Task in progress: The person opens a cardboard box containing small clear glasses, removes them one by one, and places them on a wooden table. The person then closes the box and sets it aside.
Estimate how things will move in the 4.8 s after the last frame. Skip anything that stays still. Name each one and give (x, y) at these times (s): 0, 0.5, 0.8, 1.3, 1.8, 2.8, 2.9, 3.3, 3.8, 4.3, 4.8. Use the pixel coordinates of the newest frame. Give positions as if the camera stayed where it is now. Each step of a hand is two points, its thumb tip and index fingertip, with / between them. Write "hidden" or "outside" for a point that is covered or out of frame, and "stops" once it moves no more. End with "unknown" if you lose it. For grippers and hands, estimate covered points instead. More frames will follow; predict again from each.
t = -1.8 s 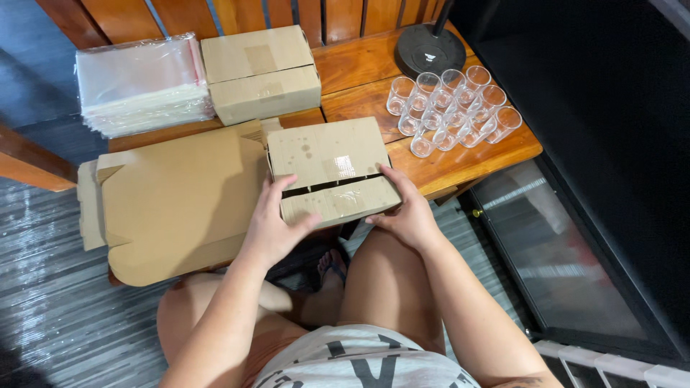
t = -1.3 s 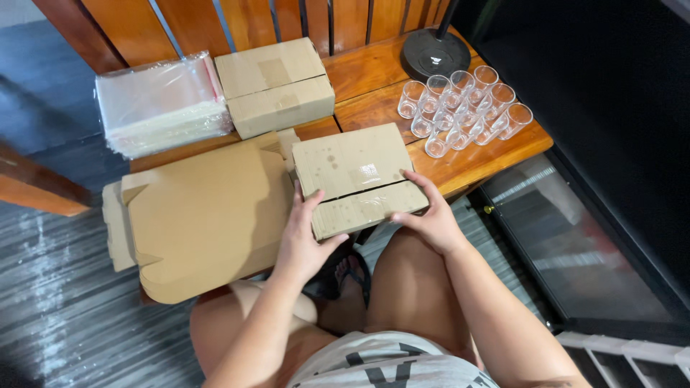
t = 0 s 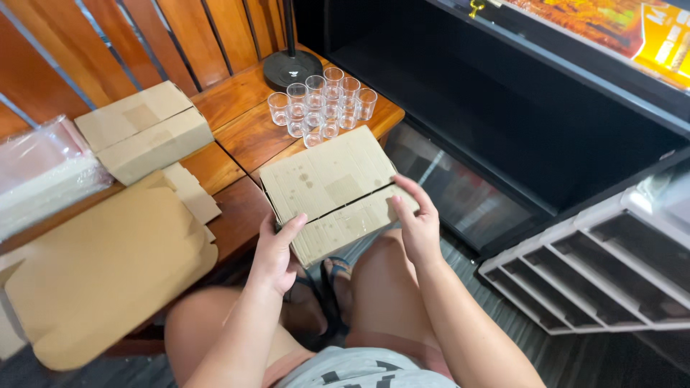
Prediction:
small stained cardboard box: (333, 195) (363, 182) (399, 185) (443, 167) (420, 145) (371, 24) (370, 25) (371, 34) (367, 43) stops
left hand: (308, 207)/(279, 203) (372, 222)/(330, 221) (421, 233)/(383, 225) (455, 210)/(423, 211) (409, 175)/(366, 153) (344, 34)/(322, 20) (346, 34)/(325, 20) (349, 38)/(329, 24) (343, 49)/(326, 37) (348, 47)/(327, 37) (345, 35)/(329, 25)
right hand: (395, 195)/(398, 177) (373, 235)/(394, 212) (404, 233)/(430, 213) (443, 217)/(481, 198) (423, 186)/(457, 179) (378, 53)/(389, 49) (379, 55)/(388, 49) (384, 60)/(387, 54) (375, 68)/(379, 63) (377, 65)/(383, 61) (403, 78)/(402, 69)

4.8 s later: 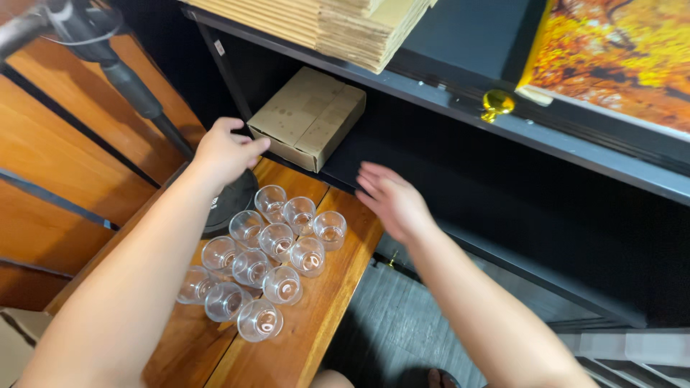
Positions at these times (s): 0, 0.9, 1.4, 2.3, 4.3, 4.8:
left hand: (267, 141)/(239, 125) outside outside outside unknown
right hand: (373, 182)/(367, 161) outside outside unknown

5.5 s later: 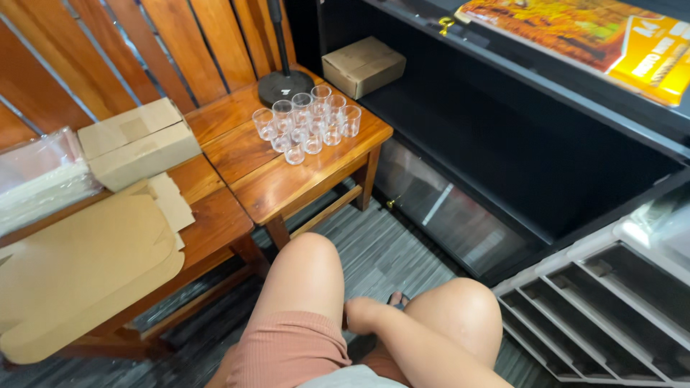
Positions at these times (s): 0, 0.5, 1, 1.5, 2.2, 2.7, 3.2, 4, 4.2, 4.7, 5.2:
small clear glass: (293, 149) (293, 149) (293, 149) (293, 149) (286, 156) (286, 157) (286, 157) (286, 157) (291, 158) (399, 160) (514, 199)
left hand: (250, 332)/(252, 339) (248, 277)/(251, 278) (272, 176)/(267, 175) (283, 168)/(272, 158) (286, 173)/(274, 156) (286, 173)/(273, 152) (287, 174)/(275, 152) (289, 172)/(276, 155) (296, 171)/(283, 154) (396, 176)/(389, 155) (506, 212)/(505, 187)
right hand: (348, 329)/(343, 328) (327, 298)/(333, 295) (315, 235)/(314, 232) (295, 173)/(309, 157) (288, 172)/(298, 156) (287, 173)/(297, 157) (288, 171)/(296, 159) (289, 173)/(297, 158) (296, 175)/(304, 160) (394, 177)/(411, 164) (502, 214)/(525, 207)

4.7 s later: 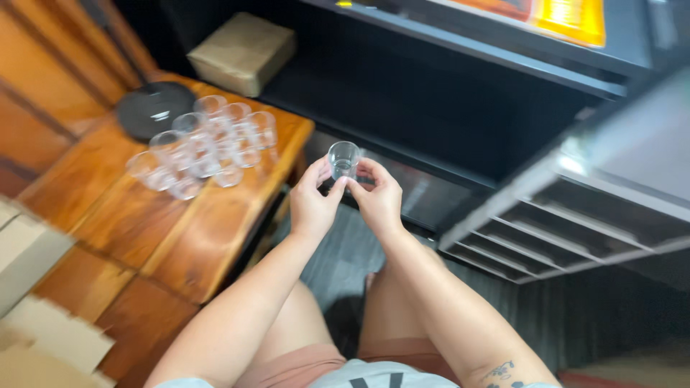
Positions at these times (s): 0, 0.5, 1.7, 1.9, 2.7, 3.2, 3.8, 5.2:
small clear glass: (344, 161) (464, 160) (505, 149) stops
left hand: (348, 179)/(331, 158) (462, 176)/(452, 151) (485, 161)/(493, 141) (482, 165)/(485, 144) (378, 207)/(367, 187) (336, 226)/(333, 206) (332, 235)/(327, 217) (330, 222)/(338, 222)
right hand: (345, 180)/(358, 160) (457, 178)/(475, 164) (495, 160)/(514, 148) (492, 167)/(515, 157) (358, 218)/(361, 188) (327, 247)/(324, 215) (323, 248)/(315, 222) (330, 218)/(324, 234)

